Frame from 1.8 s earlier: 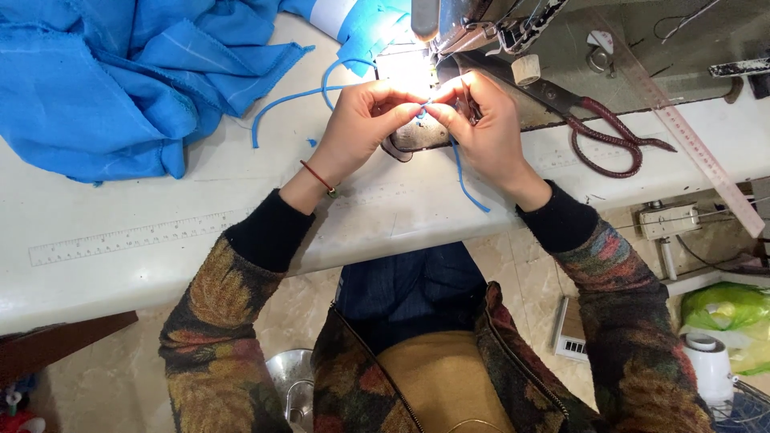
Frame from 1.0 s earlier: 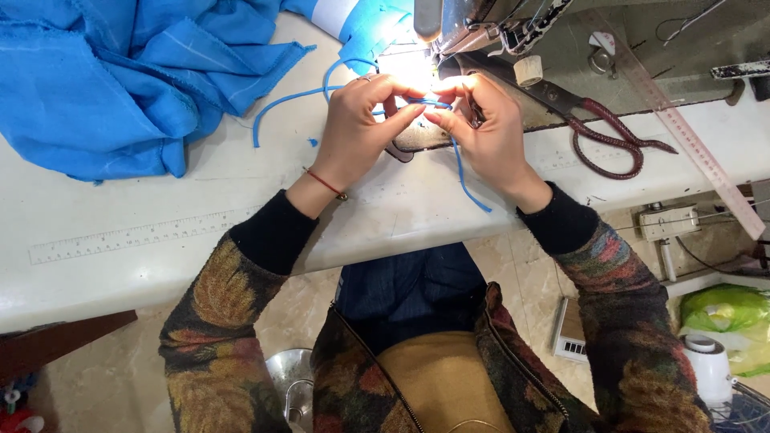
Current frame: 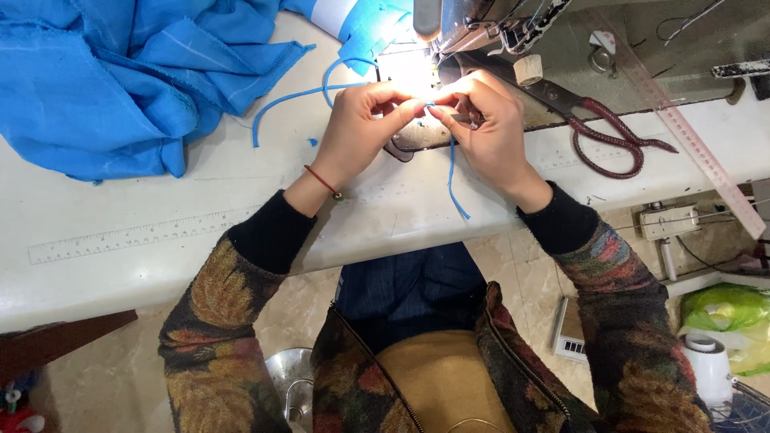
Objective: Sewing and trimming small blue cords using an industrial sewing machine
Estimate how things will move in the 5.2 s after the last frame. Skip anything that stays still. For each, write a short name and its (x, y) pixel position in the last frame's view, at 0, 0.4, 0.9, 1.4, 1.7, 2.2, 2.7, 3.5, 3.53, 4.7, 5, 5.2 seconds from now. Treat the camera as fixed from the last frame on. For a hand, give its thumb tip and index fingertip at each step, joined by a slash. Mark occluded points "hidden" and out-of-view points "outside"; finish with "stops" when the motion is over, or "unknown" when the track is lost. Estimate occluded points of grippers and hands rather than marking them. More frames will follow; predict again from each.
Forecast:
long blue cord: (391, 103) (390, 103) (389, 99) (389, 100) (389, 101) (389, 101) (388, 102) (387, 117) (387, 117) (379, 115) stops
metal thread snips: (472, 115) (471, 116) (436, 102) (433, 100) (432, 102) (432, 102) (469, 121) (474, 118) (474, 118) (446, 157) stops
right hand: (429, 105)/(440, 109) (433, 105)/(456, 117) (435, 111)/(450, 122) (433, 111)/(450, 122) (434, 111)/(450, 123) (434, 111)/(451, 124) (430, 110)/(432, 95) (434, 104)/(446, 111) (433, 105)/(450, 116) (447, 109)/(419, 139) (445, 103)/(422, 134) (444, 103)/(426, 137)

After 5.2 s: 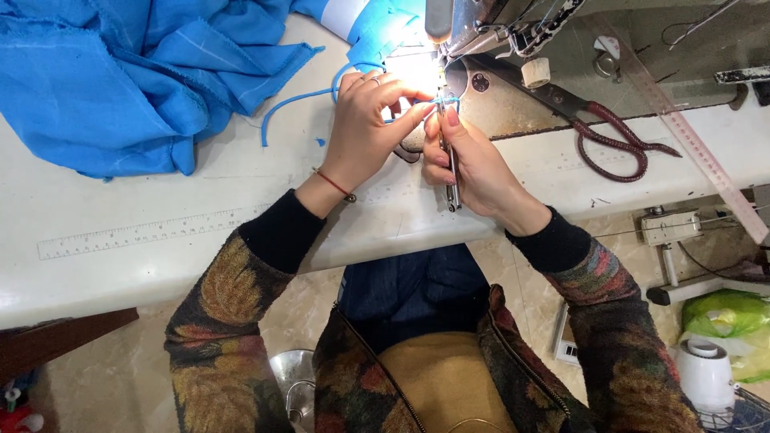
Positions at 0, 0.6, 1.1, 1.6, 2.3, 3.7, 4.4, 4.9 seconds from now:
long blue cord: (387, 119) (392, 118) (335, 89) stops
metal thread snips: (449, 156) (450, 162) (465, 133) (480, 103) (472, 106) (485, 100) (483, 100) (459, 112)
short blue cord piece: hidden hidden (476, 179) (466, 166) (454, 156) (439, 164) (436, 160) (432, 148)
left hand: (431, 104)/(427, 107) (432, 111)/(427, 113) (423, 101)/(424, 95) (431, 109)/(418, 97) (429, 102)/(432, 112) (440, 127)/(462, 130) (440, 129)/(458, 130) (426, 104)/(429, 120)
right hand: (450, 105)/(432, 138) (447, 112)/(438, 145) (470, 113)/(455, 116) (447, 111)/(460, 118) (435, 103)/(452, 118) (450, 95)/(457, 98) (448, 98)/(454, 101) (471, 104)/(457, 103)

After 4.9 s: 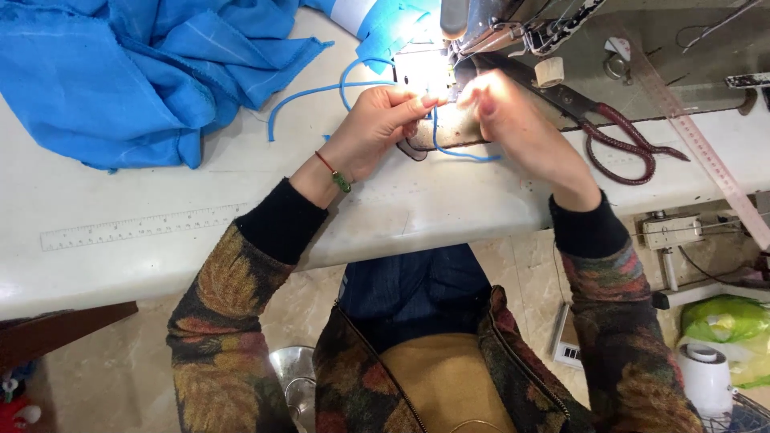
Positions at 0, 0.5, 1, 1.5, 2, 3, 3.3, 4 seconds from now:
metal thread snips: (467, 111) (445, 122) (441, 123) (436, 121) (450, 153) (474, 95) (475, 96) (480, 97)
short blue cord piece: (438, 147) (433, 146) (432, 155) (431, 170) (415, 156) (451, 127) (452, 127) (449, 137)
left hand: (433, 102)/(436, 119) (436, 106)/(434, 121) (438, 109)/(438, 121) (429, 105)/(427, 116) (427, 102)/(426, 108) (437, 104)/(429, 116) (441, 104)/(428, 120) (446, 112)/(448, 121)
right hand: (480, 102)/(464, 102) (439, 126)/(434, 132) (432, 130)/(437, 144) (431, 130)/(449, 144) (431, 160)/(440, 156) (446, 99)/(457, 109) (444, 100)/(460, 108) (453, 96)/(451, 96)

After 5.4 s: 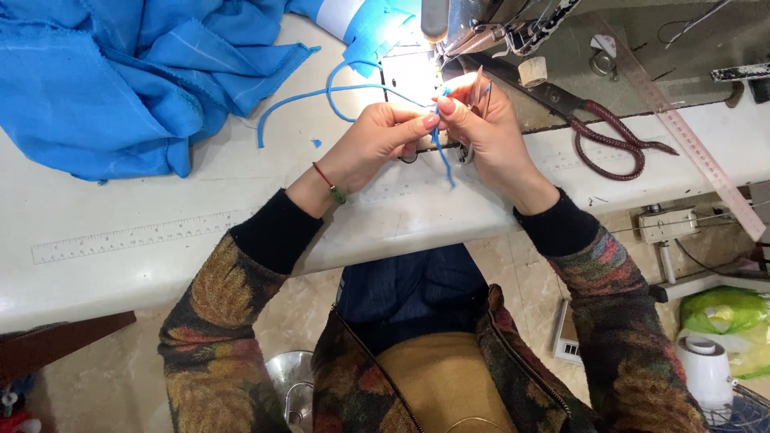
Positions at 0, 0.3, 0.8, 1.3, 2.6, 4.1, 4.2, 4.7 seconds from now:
metal thread snips: (475, 106) (471, 105) (439, 117) (433, 120) (428, 161) (474, 103) (474, 103) (460, 116)
short blue cord piece: (439, 142) (428, 129) (427, 127) (428, 136) (401, 153) (435, 120) (436, 120) (422, 107)
left hand: (436, 119)/(446, 136) (423, 101)/(398, 127) (418, 95)/(408, 119) (423, 99)/(408, 126) (408, 86)/(404, 106) (428, 100)/(414, 118) (430, 101)/(418, 118) (418, 87)/(400, 116)
right hand: (440, 101)/(449, 104) (444, 109)/(457, 87) (435, 119)/(448, 115) (425, 116)/(440, 115) (408, 153)/(420, 149) (437, 104)/(446, 113) (436, 105)/(446, 113) (432, 120)/(452, 104)

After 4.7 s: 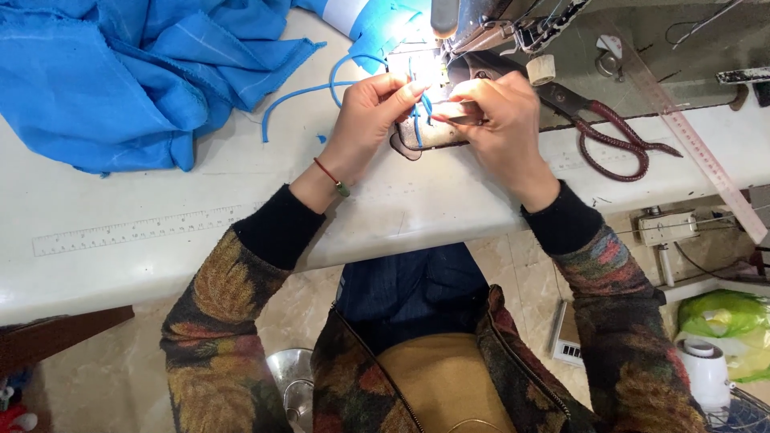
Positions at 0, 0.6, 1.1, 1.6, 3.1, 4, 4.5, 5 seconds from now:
long blue cord: (333, 84) (333, 83) (334, 83) (334, 83) (330, 84) (342, 94) (347, 92) (359, 97)
metal thread snips: (464, 115) (445, 118) (442, 122) (441, 124) (482, 93) (478, 94) (479, 106) (483, 106)
short blue cord piece: (427, 106) (431, 111) (435, 116) (434, 117) (454, 128) (457, 135) stops
left hand: (423, 86)/(404, 115) (426, 90)/(410, 113) (430, 92)/(415, 121) (432, 93)/(425, 120) (402, 89)/(406, 89) (427, 92)/(425, 92) (432, 100)/(434, 107) (435, 105)/(443, 127)
right hand: (436, 119)/(457, 104) (437, 109)/(451, 106) (426, 119)/(450, 113) (423, 125)/(459, 124) (457, 106)/(500, 111) (438, 91)/(447, 94) (434, 93)/(444, 79) (446, 87)/(454, 93)

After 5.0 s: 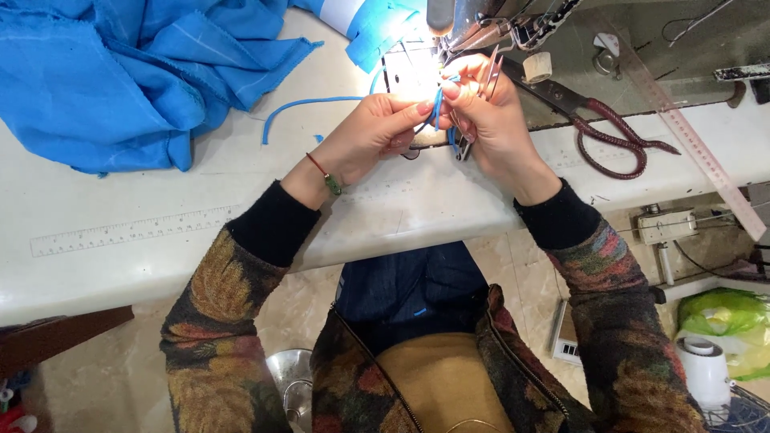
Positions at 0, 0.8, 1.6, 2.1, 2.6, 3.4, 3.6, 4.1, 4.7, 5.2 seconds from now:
long blue cord: (355, 97) (348, 101) (339, 100) stops
metal thread snips: (479, 106) (480, 103) (461, 106) (445, 96) (442, 94) (431, 101) (429, 105) stops
left hand: (430, 105)/(439, 127) (442, 119)/(428, 116) (413, 86)/(433, 94) (411, 85)/(433, 90) (410, 80)/(401, 106) (412, 82)/(412, 104) (413, 86)/(403, 113) (416, 93)/(407, 112) stops
right hand: (442, 87)/(450, 93) (441, 87)/(463, 92) (428, 112)/(465, 105) (451, 92)/(464, 93) (445, 92)/(452, 82) (426, 105)/(446, 106) (424, 108)/(445, 110) (423, 110)/(443, 112) (431, 103)/(440, 115) (421, 113)/(438, 111)

